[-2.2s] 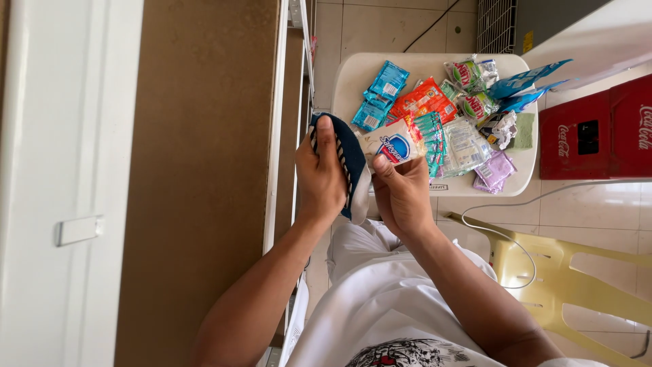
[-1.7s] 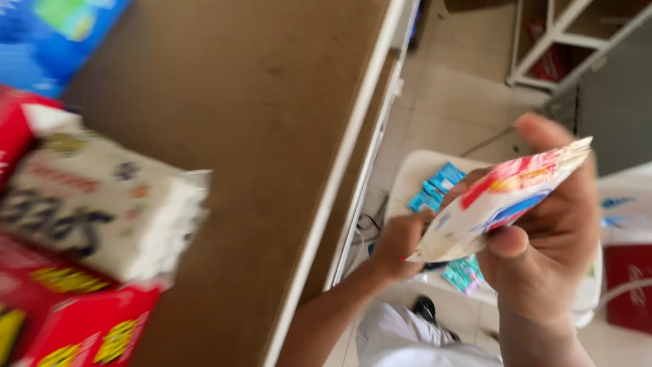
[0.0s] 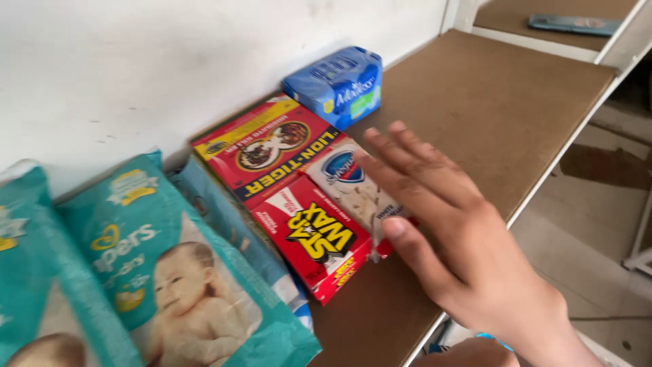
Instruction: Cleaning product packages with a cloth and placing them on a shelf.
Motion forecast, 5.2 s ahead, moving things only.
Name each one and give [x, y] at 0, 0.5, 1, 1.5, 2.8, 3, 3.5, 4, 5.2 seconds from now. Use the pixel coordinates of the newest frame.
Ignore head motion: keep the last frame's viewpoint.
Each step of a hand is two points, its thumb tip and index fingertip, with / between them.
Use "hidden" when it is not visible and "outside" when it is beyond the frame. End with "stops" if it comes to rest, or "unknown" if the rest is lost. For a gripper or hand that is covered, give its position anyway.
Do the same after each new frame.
blue striped cloth with white backing: hidden outside outside outside outside [546, 366] outside outside outside
cotton swab pack with pink label: hidden [468, 353] [468, 353] [468, 353] [481, 358] [515, 366] outside outside outside
left hand: outside outside outside outside outside [532, 366]/[547, 346] [576, 365]/[547, 335] outside/[578, 350] [582, 359]/[563, 347]
right hand: [388, 225]/[362, 161] [568, 284]/[565, 268] outside/[506, 362] [495, 365]/[508, 351] [499, 359]/[501, 355] outside/[537, 364] outside outside outside

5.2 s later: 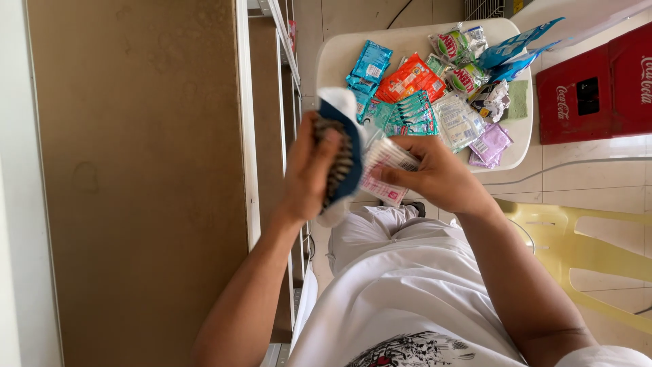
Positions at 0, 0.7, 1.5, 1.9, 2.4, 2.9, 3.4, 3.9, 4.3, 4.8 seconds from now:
blue striped cloth with white backing: [342, 155] [364, 175] [359, 171] [361, 173] [359, 167] [355, 169] [364, 164] [345, 154] [356, 153] [366, 144]
cotton swab pack with pink label: [387, 169] [399, 178] [406, 155] [399, 167] [398, 164] [401, 153] [392, 174] [376, 176] [385, 130] [390, 118]
left hand: [342, 132]/[340, 120] [374, 153]/[372, 154] [372, 157]/[368, 154] [373, 152]/[369, 147] [371, 150]/[365, 146] [356, 153]/[360, 147] [370, 146]/[356, 139] [344, 124]/[340, 140] [361, 143]/[354, 112] [373, 154]/[382, 123]
right hand: [382, 176]/[377, 174] [379, 176]/[385, 183] [396, 156]/[395, 155] [381, 165]/[386, 169] [385, 163]/[383, 164] [397, 151]/[407, 163] [364, 175]/[374, 178] [360, 178]/[365, 184] [394, 134]/[382, 113] [405, 141]/[388, 99]

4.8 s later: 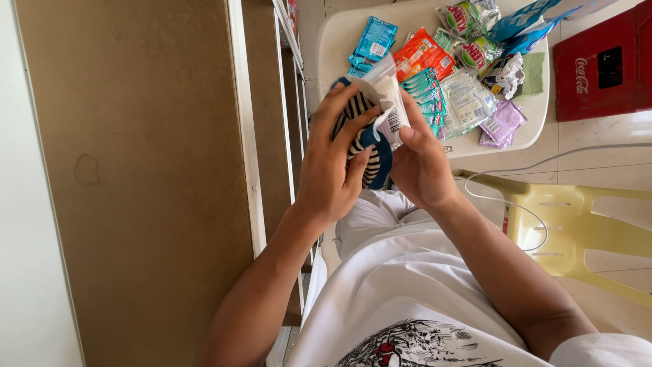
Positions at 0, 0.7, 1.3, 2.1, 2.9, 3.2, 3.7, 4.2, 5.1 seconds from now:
blue striped cloth with white backing: [364, 133] [303, 102] [345, 111] [356, 124] [361, 125] [339, 110] [358, 118] [367, 127] [373, 135]
cotton swab pack with pink label: [388, 104] [405, 113] [388, 135] [386, 151] [388, 152] [379, 144] [389, 144] [398, 141] [392, 155]
left hand: [371, 143]/[380, 110] [329, 112]/[314, 105] [373, 129]/[349, 123] [381, 147]/[365, 134] [384, 148]/[370, 138] [365, 128]/[347, 120] [382, 137]/[366, 125] [387, 147]/[373, 136] [389, 153]/[380, 141]
right hand: [405, 128]/[387, 84] [453, 115]/[413, 96] [420, 122]/[378, 102] [425, 121]/[359, 104] [425, 115]/[353, 102] [427, 121]/[360, 104] [431, 118]/[361, 106] [450, 105]/[371, 89] [409, 141]/[364, 118]

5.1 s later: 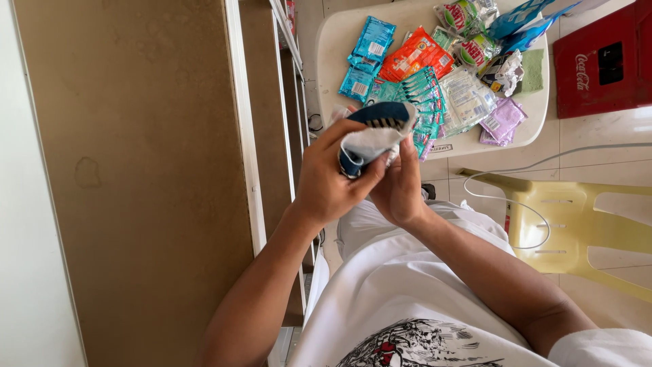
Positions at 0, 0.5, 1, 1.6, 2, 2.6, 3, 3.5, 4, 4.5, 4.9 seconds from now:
blue striped cloth with white backing: [374, 136] [343, 106] [336, 108] [311, 106] [323, 122] [349, 104] [351, 107] [349, 110] [350, 112] [354, 112] [365, 115]
cotton swab pack with pink label: [393, 155] [384, 143] [409, 119] [368, 133] [379, 160] [383, 149] [390, 150] stops
left hand: [390, 153]/[380, 141] [353, 123]/[346, 117] [354, 123]/[339, 103] [343, 112]/[329, 116] [345, 107]/[334, 127] [360, 123]/[352, 111] [363, 125]/[356, 125] [357, 130]/[349, 138] [355, 133]/[346, 136] [358, 132]/[353, 127] [372, 134]/[370, 124]
right hand: [410, 141]/[365, 118] [393, 139]/[375, 102] [435, 119]/[406, 74] [399, 147]/[411, 86] [373, 167]/[359, 123] [375, 170]/[372, 135] [382, 170]/[376, 140] [394, 170]/[379, 113] [389, 171]/[377, 122] [390, 170]/[381, 135] [396, 149]/[379, 121]

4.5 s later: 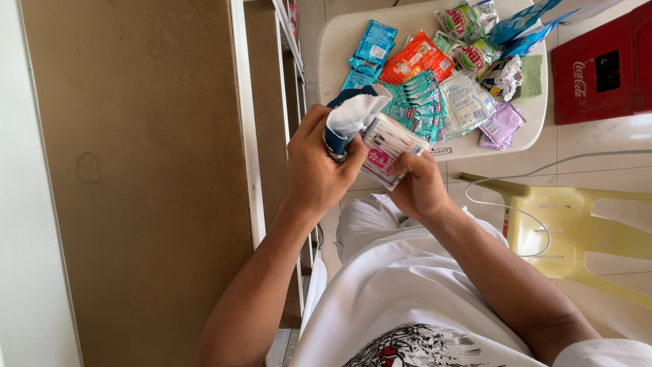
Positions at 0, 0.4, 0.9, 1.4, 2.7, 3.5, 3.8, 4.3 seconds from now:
blue striped cloth with white backing: [352, 117] [364, 119] [379, 132] [371, 124] [384, 139] [396, 155] [385, 140] [312, 106]
cotton swab pack with pink label: [390, 150] [393, 153] [399, 158] [395, 154] [400, 162] [364, 122] [400, 160] [383, 140]
left hand: [356, 136]/[352, 131] [370, 138]/[368, 129] [387, 151]/[381, 139] [375, 144]/[372, 132] [389, 160]/[383, 148] [395, 176]/[392, 164] [391, 158]/[384, 146] [333, 122]/[319, 110]
right hand: [388, 174]/[380, 139] [394, 153]/[377, 125] [442, 130]/[374, 118] [419, 135]/[385, 119] [422, 129]/[379, 112] [435, 132]/[384, 125] [420, 134]/[378, 123] [418, 135]/[386, 102]

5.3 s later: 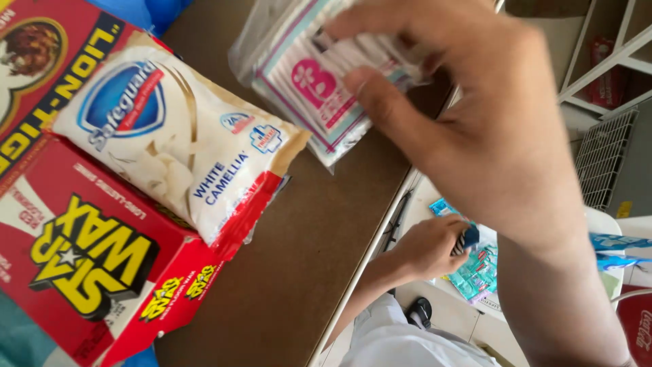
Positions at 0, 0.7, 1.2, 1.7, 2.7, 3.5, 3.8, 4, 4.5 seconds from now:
blue striped cloth with white backing: [467, 239] [471, 292] [467, 295] [452, 290] [422, 281] [377, 250] [435, 263] [449, 219] [465, 219]
cotton swab pack with pink label: [318, 76] [269, 98] [286, 81] [301, 86] hidden hidden hidden hidden hidden
cotton swab pack with pink label: [437, 246] [437, 246] [437, 246] [437, 246] [437, 246] [437, 246] [427, 242] [455, 236] [526, 233]
left hand: [465, 250]/[465, 242] [447, 290]/[464, 283] [446, 294]/[456, 290] [440, 280]/[446, 277] [409, 273]/[403, 281] [404, 267]/[401, 277] [415, 258]/[421, 256] [433, 228]/[444, 215] [448, 237]/[465, 223]
right hand: [372, 91]/[364, 42] [311, 138]/[278, 98] [340, 146]/[303, 85] [360, 148]/[326, 93] [467, 243]/[466, 235] [414, 257]/[428, 238] [407, 258]/[432, 239] [421, 249]/[421, 235] [456, 259]/[455, 234]

